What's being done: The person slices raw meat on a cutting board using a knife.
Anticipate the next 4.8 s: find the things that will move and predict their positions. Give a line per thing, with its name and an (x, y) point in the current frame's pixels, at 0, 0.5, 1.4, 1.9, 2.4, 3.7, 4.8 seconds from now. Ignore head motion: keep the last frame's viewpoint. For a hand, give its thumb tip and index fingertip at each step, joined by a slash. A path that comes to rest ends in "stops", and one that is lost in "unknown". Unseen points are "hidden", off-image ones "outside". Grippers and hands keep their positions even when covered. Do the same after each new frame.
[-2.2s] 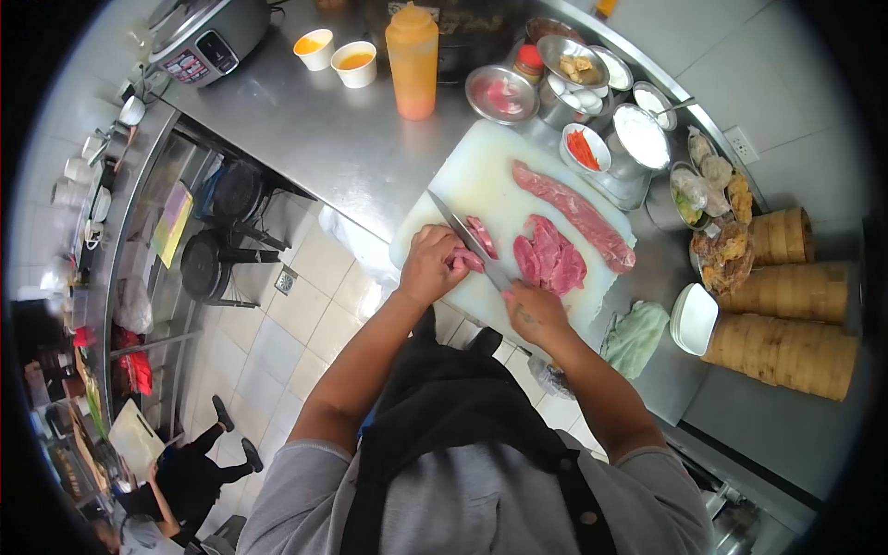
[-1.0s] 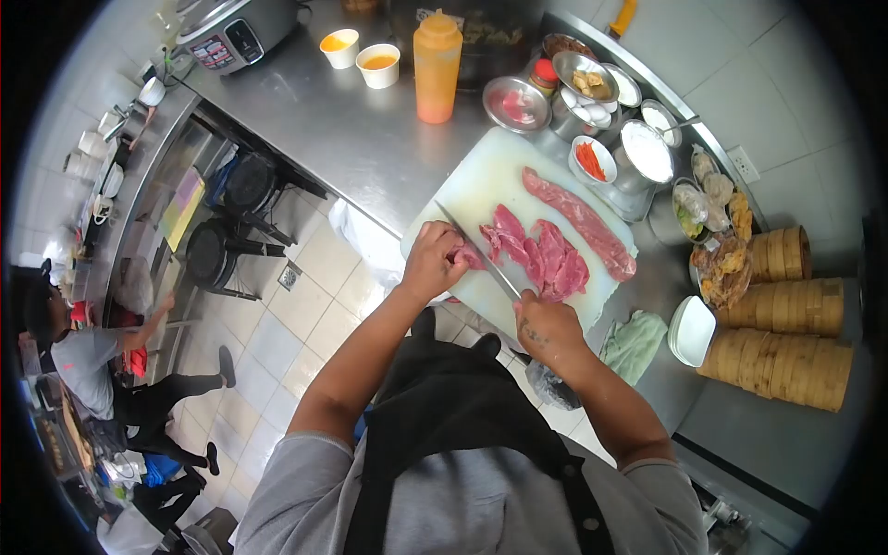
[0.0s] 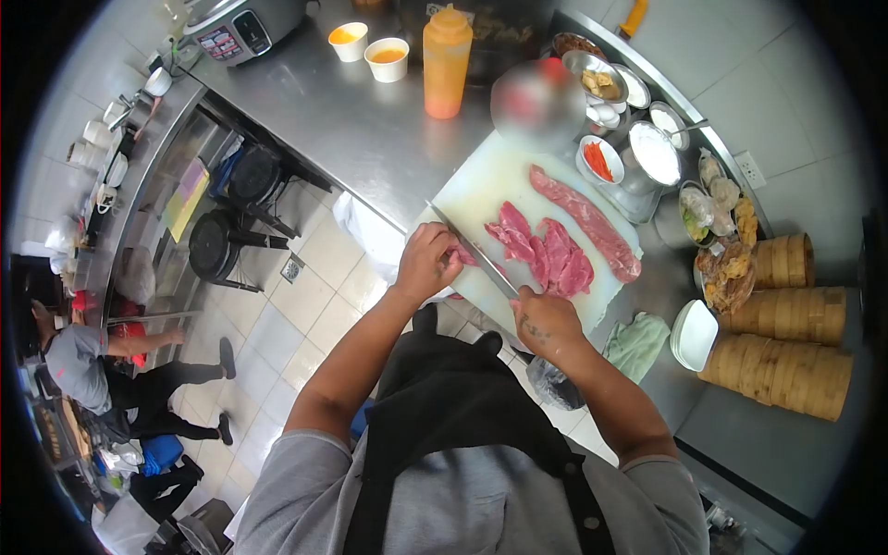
chef's knife with orange handle: (488, 266) (472, 245) (462, 247) (455, 244) (467, 254) (510, 286) (490, 244)
small piece of raw meat: (459, 254) (458, 249) (444, 246) (442, 243) (454, 249) (470, 221) (483, 260)
left hand: (454, 255)/(456, 243) (458, 251)/(460, 239) (450, 246)/(446, 237) (449, 247)/(446, 241) (451, 251)/(452, 246) (470, 223)/(461, 205) (477, 266)/(482, 254)
right hand: (516, 307)/(527, 305) (492, 278)/(499, 277) (490, 289)/(495, 287) (466, 286)/(475, 287) (482, 291)/(490, 293) (531, 317)/(538, 313) (507, 283)/(511, 282)

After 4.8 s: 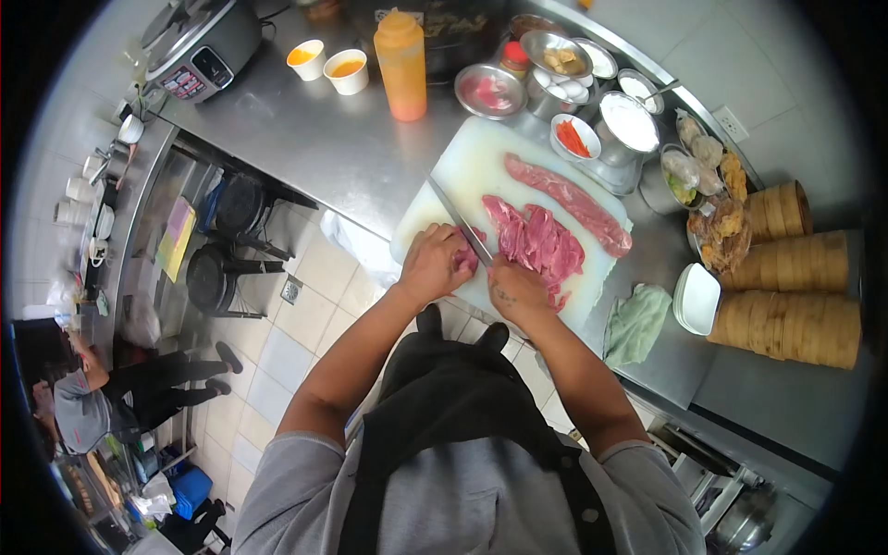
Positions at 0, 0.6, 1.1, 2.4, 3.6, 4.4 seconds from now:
chef's knife with orange handle: (473, 240) (467, 246) (486, 277) (478, 272) (472, 277) (479, 273)
left hand: (463, 264)/(466, 251) (463, 263)/(462, 254) (458, 262)/(460, 253) (450, 259)/(449, 252) (471, 190)/(471, 180) (446, 255)/(448, 250)
right hand: (496, 276)/(500, 274) (491, 288)/(494, 281) (515, 323)/(520, 315) (504, 313)/(508, 309) (489, 308)/(497, 307) (502, 311)/(510, 311)

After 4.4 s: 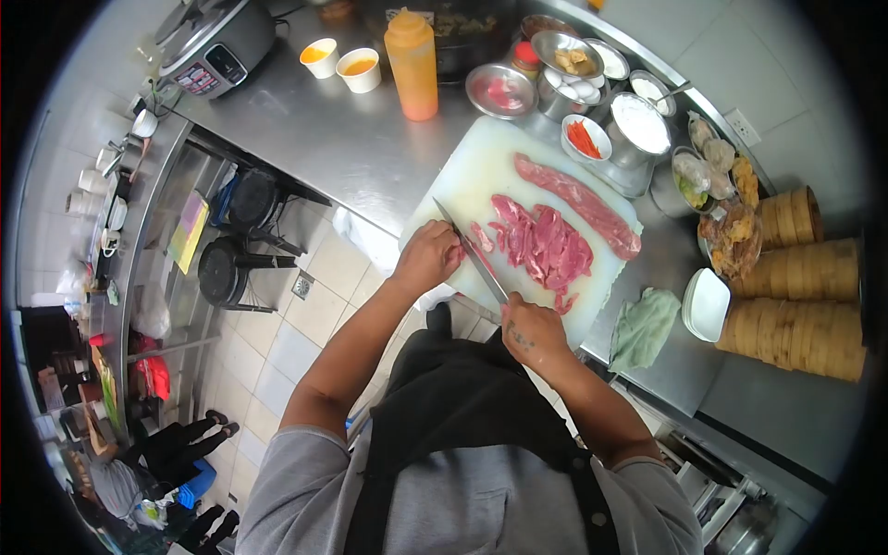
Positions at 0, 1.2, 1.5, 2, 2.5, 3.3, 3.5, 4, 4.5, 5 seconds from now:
chef's knife with orange handle: (486, 272) (579, 311) (648, 298) (494, 307) (509, 261) (464, 235) (484, 258) (459, 230) (588, 234) (627, 209)
bunch of raw meat strips: hidden (541, 260) (529, 280) (529, 280) (459, 252) (453, 257) (453, 257) (463, 258) stops
left hand: (454, 253)/(455, 248) (474, 240)/(473, 208) (496, 216)/(506, 201) (456, 165)/(457, 152) (448, 236)/(451, 221) (453, 256)/(453, 251) (451, 252)/(450, 250) (456, 254)/(454, 252) (510, 220)/(511, 207) (491, 195)/(484, 182)
right hand: (507, 311)/(516, 311) (610, 357)/(628, 340) (652, 365)/(673, 355) (519, 334)/(528, 321) (530, 293)/(534, 287) (484, 266)/(492, 263) (504, 290)/(514, 292) (481, 259)/(490, 261) (589, 277)/(586, 286) (613, 264)/(602, 270)

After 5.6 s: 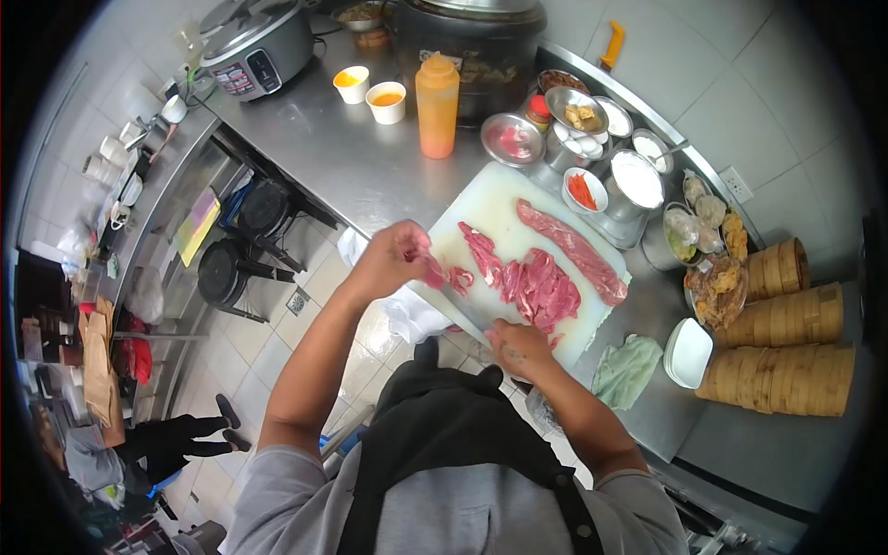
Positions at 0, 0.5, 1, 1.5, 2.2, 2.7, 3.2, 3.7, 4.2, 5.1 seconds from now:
chef's knife with orange handle: (465, 323) (480, 291) (459, 257) (468, 295) (470, 296) (475, 283) (447, 264) (490, 280) (505, 264) (558, 281)
bunch of raw meat strips: (431, 269) (456, 282) (457, 285) (458, 288) (457, 288) (479, 254) stops
left hand: (424, 262)/(424, 248) (451, 285)/(452, 274) (453, 285)/(454, 275) (451, 287)/(451, 278) (449, 287)/(449, 278) (445, 290)/(444, 279) (445, 288)/(444, 284) (434, 281)/(437, 274) (446, 288)/(453, 279) (455, 219)/(458, 212)
right hand: (490, 333)/(498, 333) (505, 334)/(511, 338) (478, 300)/(483, 298) (496, 348)/(502, 345) (496, 343)/(503, 343) (500, 322)/(508, 323) (465, 305)/(473, 305) (506, 313)/(515, 313) (512, 298)/(521, 299) (555, 313)/(552, 325)

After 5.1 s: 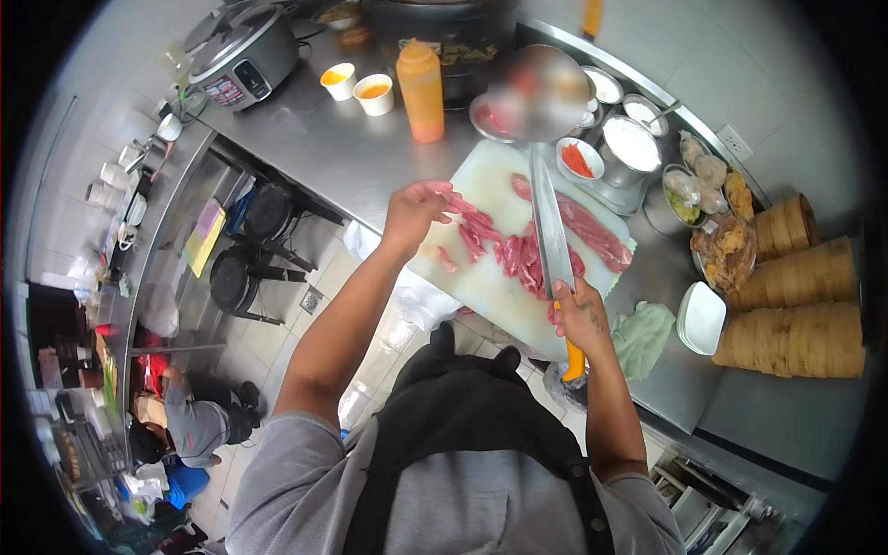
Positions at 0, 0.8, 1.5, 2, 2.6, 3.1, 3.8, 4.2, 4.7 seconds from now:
chef's knife with orange handle: (552, 246) (523, 249) (504, 279) (569, 296) (602, 274) (565, 245) stops
bunch of raw meat strips: (472, 225) (475, 230) (475, 230) (477, 233) (463, 247) stops
raw meat trimming: (445, 258) (438, 257) (481, 256) (477, 234) (472, 210) (363, 348) (447, 464) (511, 379) (531, 133)
left hand: (446, 196)/(449, 190) (444, 262)/(436, 260) (490, 262)/(472, 261) (469, 209)/(471, 206) (476, 223)/(483, 216) (365, 326)/(379, 351) (453, 470)/(442, 446) (396, 472)/(392, 459) (437, 391)/(428, 380)
right hand: (557, 282)/(555, 295) (540, 288)/(557, 262) (524, 311)/(531, 279) (601, 357)/(621, 325) (615, 331)/(634, 311) (589, 282)/(592, 262) (443, 437)/(435, 444) (506, 383)/(503, 378) (526, 121)/(538, 91)

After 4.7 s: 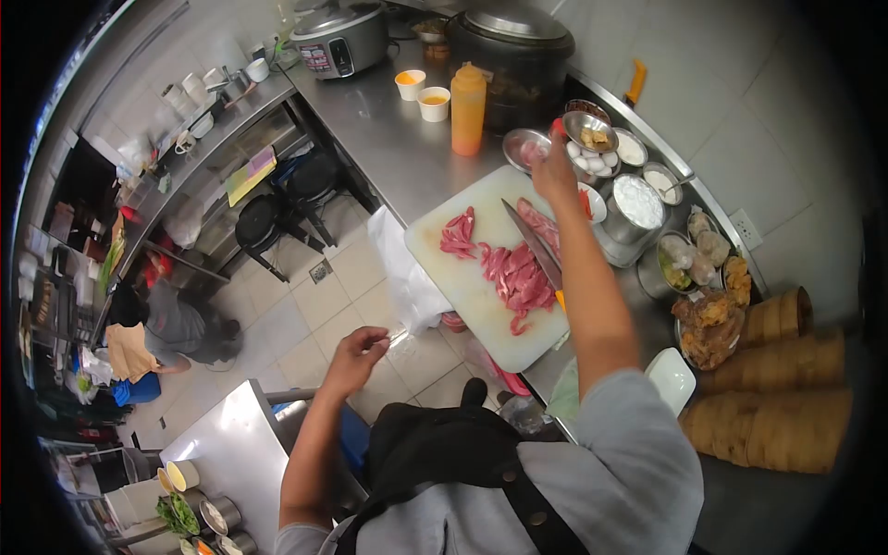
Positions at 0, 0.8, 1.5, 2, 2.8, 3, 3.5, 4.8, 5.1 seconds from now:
chef's knife with orange handle: (542, 258) (553, 274) (603, 303) (566, 289) (487, 288) (475, 278) (455, 248) (466, 287) (454, 265)
bunch of raw meat strips: (458, 234) (486, 223) (472, 218) stops
raw meat slice: hidden (492, 255) (497, 265) (477, 241) (452, 253) (453, 258) (451, 259) (442, 261) (441, 263)
left hand: (385, 343)/(383, 334) (494, 228)/(494, 203) (490, 279)/(493, 266) (482, 245)/(475, 241) (441, 248)/(442, 236) (447, 255)/(449, 247) (447, 259)/(447, 257) (441, 262)/(441, 255) (442, 263)/(440, 259)
right hand: (536, 147)/(555, 127) (568, 322)/(582, 301) (578, 354)/(593, 342) (550, 329)/(554, 331) (487, 314)/(500, 310) (484, 306)/(492, 310) (462, 277)/(469, 275) (471, 308)/(482, 314) (459, 286)/(469, 289)

